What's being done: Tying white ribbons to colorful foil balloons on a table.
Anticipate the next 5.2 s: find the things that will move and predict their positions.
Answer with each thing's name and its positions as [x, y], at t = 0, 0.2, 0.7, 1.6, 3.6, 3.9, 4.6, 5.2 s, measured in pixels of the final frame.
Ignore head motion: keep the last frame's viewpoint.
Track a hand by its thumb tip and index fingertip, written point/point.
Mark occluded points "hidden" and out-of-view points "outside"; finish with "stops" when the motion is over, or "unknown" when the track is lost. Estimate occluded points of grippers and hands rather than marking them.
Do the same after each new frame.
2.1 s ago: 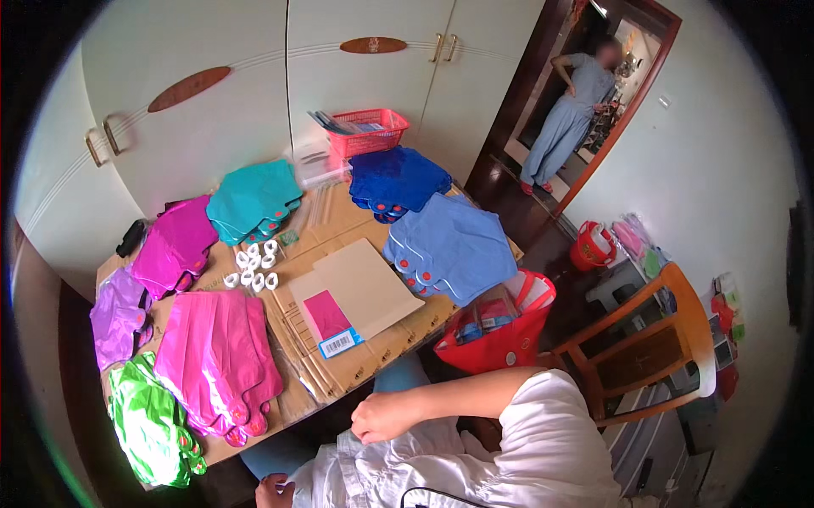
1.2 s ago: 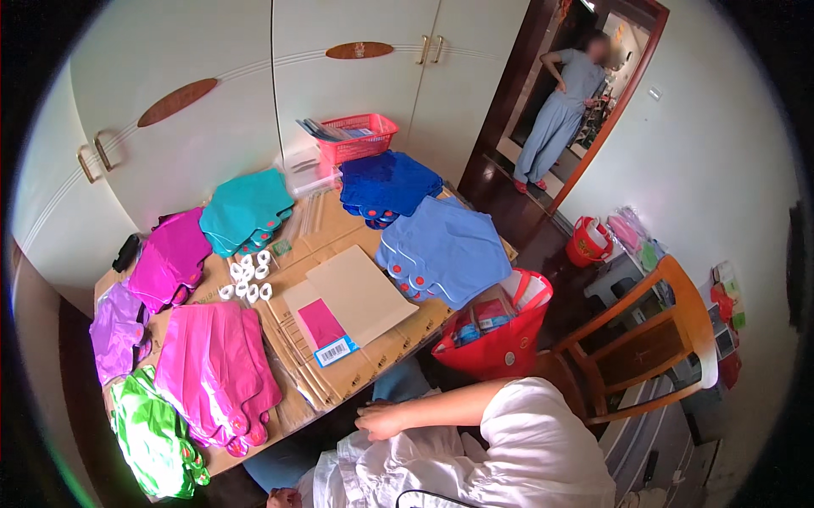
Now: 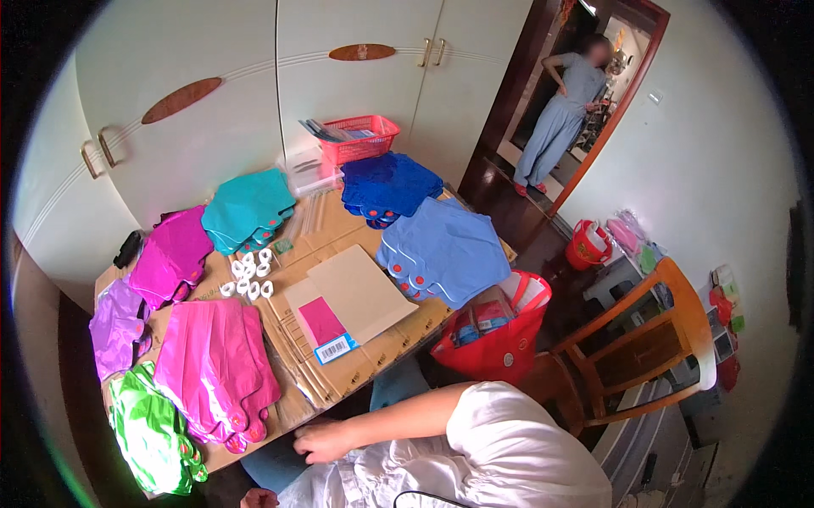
white ribbon: hidden hidden [268, 490] [209, 476] hidden [411, 435] [318, 447] [291, 428]
left hand: [269, 496]/[270, 494] [269, 496]/[269, 499] outside [188, 496]/[184, 497] [297, 507]/[285, 504] outside/[286, 505] [317, 453]/[321, 427] [254, 437]/[262, 435]
right hand: [313, 462]/[307, 453] [288, 497]/[271, 482] [273, 476]/[279, 480] [258, 484]/[232, 466] unknown

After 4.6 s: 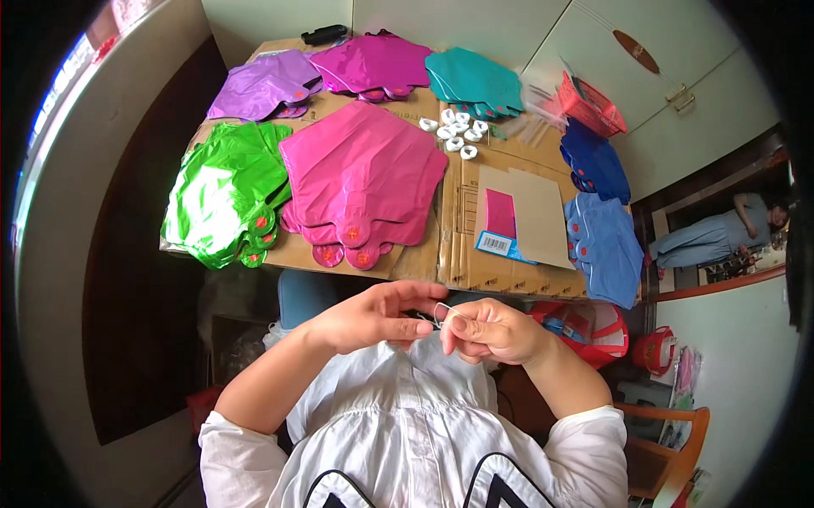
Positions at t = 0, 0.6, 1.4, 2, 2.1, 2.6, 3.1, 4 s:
white ribbon: [435, 315] [426, 279] [404, 288] [382, 289] [366, 300] [397, 287] [412, 286] [406, 303]
left hand: [432, 320]/[445, 299] [381, 259]/[389, 263] [334, 283]/[329, 279] [358, 282]/[353, 272] [358, 279]/[356, 268] [373, 297]/[373, 298] [399, 305]/[415, 303] [396, 317]/[416, 307]
right hand: [455, 319]/[452, 352] [468, 292]/[460, 325] [481, 299]/[471, 323] [398, 332]/[376, 251] [378, 312]/[335, 273] [425, 281]/[422, 287] [426, 265]/[422, 273] [412, 302]/[417, 305]

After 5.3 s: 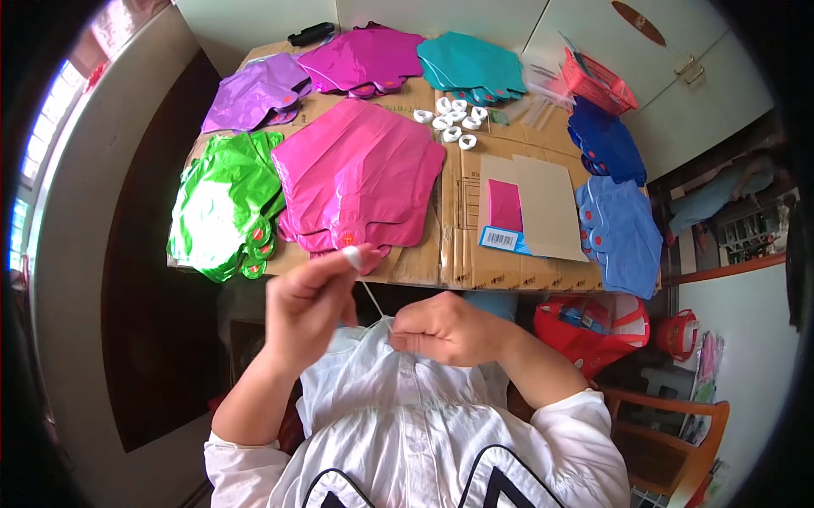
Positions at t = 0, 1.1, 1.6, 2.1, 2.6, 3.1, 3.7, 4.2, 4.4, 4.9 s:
white ribbon: [354, 259] [352, 311] [157, 205] [128, 252] [343, 395] [366, 275] [413, 326] [385, 270] [424, 314] [401, 276]
left hand: [354, 281]/[368, 257] [342, 317]/[351, 329] unknown
right hand: [397, 338]/[403, 334] [368, 316]/[371, 329] [308, 348]/[312, 355] [516, 315]/[513, 332] [505, 434]/[466, 310] [378, 360]/[378, 354] [432, 273]/[436, 282] [414, 322]/[420, 324] [425, 277]/[433, 280] [417, 317]/[419, 313]

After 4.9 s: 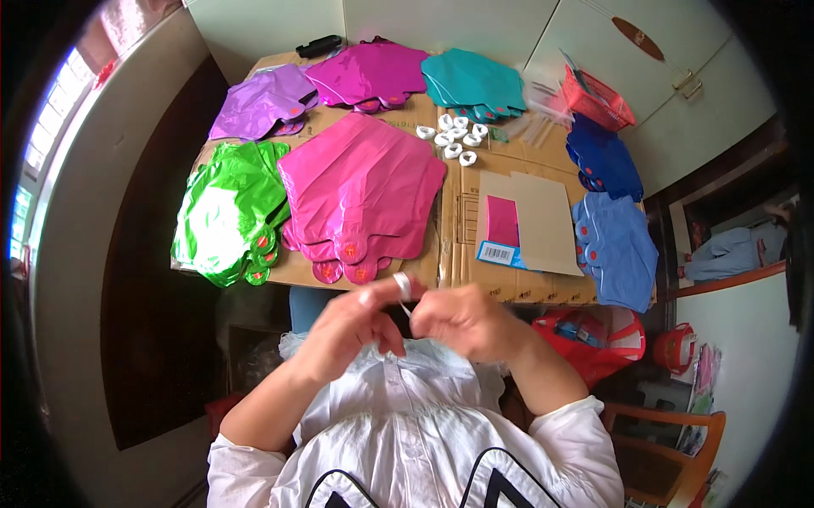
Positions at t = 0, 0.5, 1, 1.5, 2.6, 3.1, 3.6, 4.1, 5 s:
white ribbon: [403, 286] [427, 313] [416, 303] [421, 313] [408, 284] [431, 323] [423, 326] [424, 332] [426, 340]
left hand: [368, 288]/[409, 280] [379, 295]/[437, 306] [383, 298]/[420, 297] [387, 299]/[430, 308] [342, 269]/[415, 271] [387, 299]/[442, 321] [390, 298]/[430, 332] [407, 307]/[428, 336] [424, 347]/[427, 353]
right hand: [417, 326]/[419, 322] [424, 283]/[430, 287] [425, 292]/[435, 294] [431, 304]/[434, 307] [421, 321]/[429, 316] [433, 313]/[443, 310] [451, 311]/[443, 300] [447, 340]/[442, 314] [437, 352]/[437, 332]

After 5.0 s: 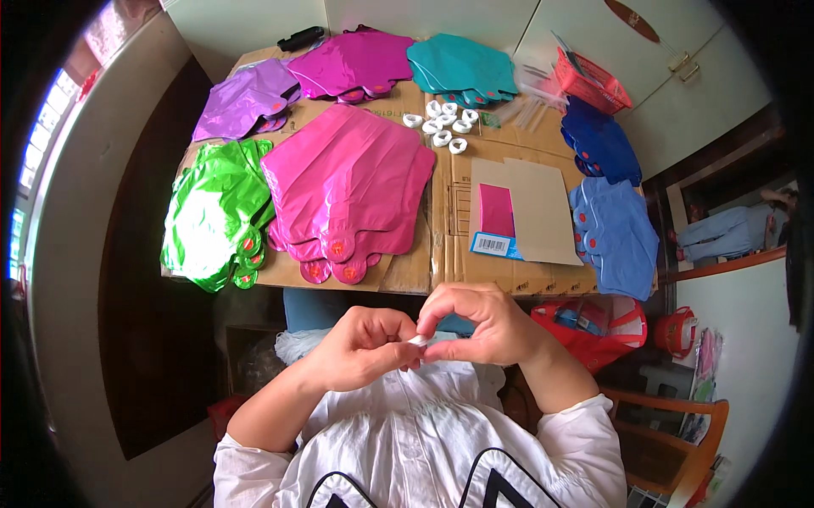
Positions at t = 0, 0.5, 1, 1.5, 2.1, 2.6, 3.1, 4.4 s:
white ribbon: [418, 340] [405, 369] [412, 317] [409, 320] [413, 334] [323, 352] [349, 349] [418, 342]
left hand: [416, 347]/[420, 353] [388, 348]/[406, 367] [390, 311]/[397, 318] [385, 312]/[393, 322] [403, 327]/[411, 338] [322, 342]/[324, 349] [346, 336]/[351, 346] [411, 331]/[414, 337]
right hand: [430, 352]/[429, 332] [419, 375]/[421, 360] [411, 342]/[411, 307] [401, 355]/[409, 321] [417, 344]/[426, 326] [506, 394]/[506, 394] [491, 403]/[489, 405] [425, 346]/[429, 334]

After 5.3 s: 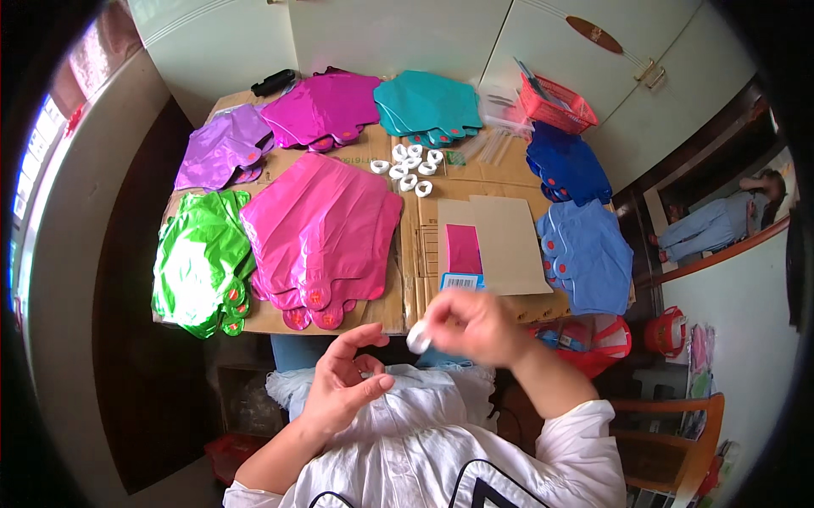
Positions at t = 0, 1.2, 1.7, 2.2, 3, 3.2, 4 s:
white ribbon: [418, 337] [432, 184] stops
white ribbon: hidden hidden hidden hidden [311, 368] [318, 367] [277, 399]
left hand: [389, 375]/[379, 333] [300, 393]/[291, 380] [320, 383]/[320, 373] [310, 376]/[310, 372] [256, 397]/[257, 399] [220, 395]/[222, 396] [269, 401]/[268, 396]
right hand: [430, 333]/[434, 327] [401, 377]/[396, 363] [376, 370]/[380, 365] [362, 391]/[366, 391] [387, 336]/[383, 350] [482, 307]/[471, 320] [284, 416]/[276, 401]

